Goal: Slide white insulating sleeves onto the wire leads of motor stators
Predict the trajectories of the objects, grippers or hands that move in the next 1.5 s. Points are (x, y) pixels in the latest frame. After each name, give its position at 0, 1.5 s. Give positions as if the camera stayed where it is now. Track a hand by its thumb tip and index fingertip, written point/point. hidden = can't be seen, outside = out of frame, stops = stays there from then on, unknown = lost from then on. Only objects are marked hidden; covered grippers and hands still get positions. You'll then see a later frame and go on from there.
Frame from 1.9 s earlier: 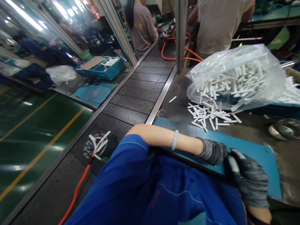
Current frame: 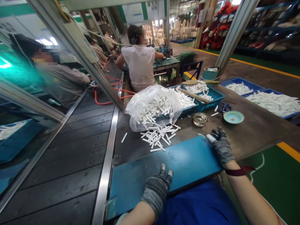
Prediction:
left hand: (163, 187)/(170, 171) (163, 198)/(170, 170)
right hand: (206, 134)/(217, 125) (196, 123)/(205, 108)

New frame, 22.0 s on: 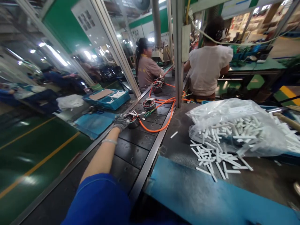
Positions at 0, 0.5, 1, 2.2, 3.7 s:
motor stator with orange cable: (132, 121) (127, 147) hidden (189, 184) (192, 188)
left hand: (130, 121)/(130, 117) (135, 152)/(130, 144) unknown

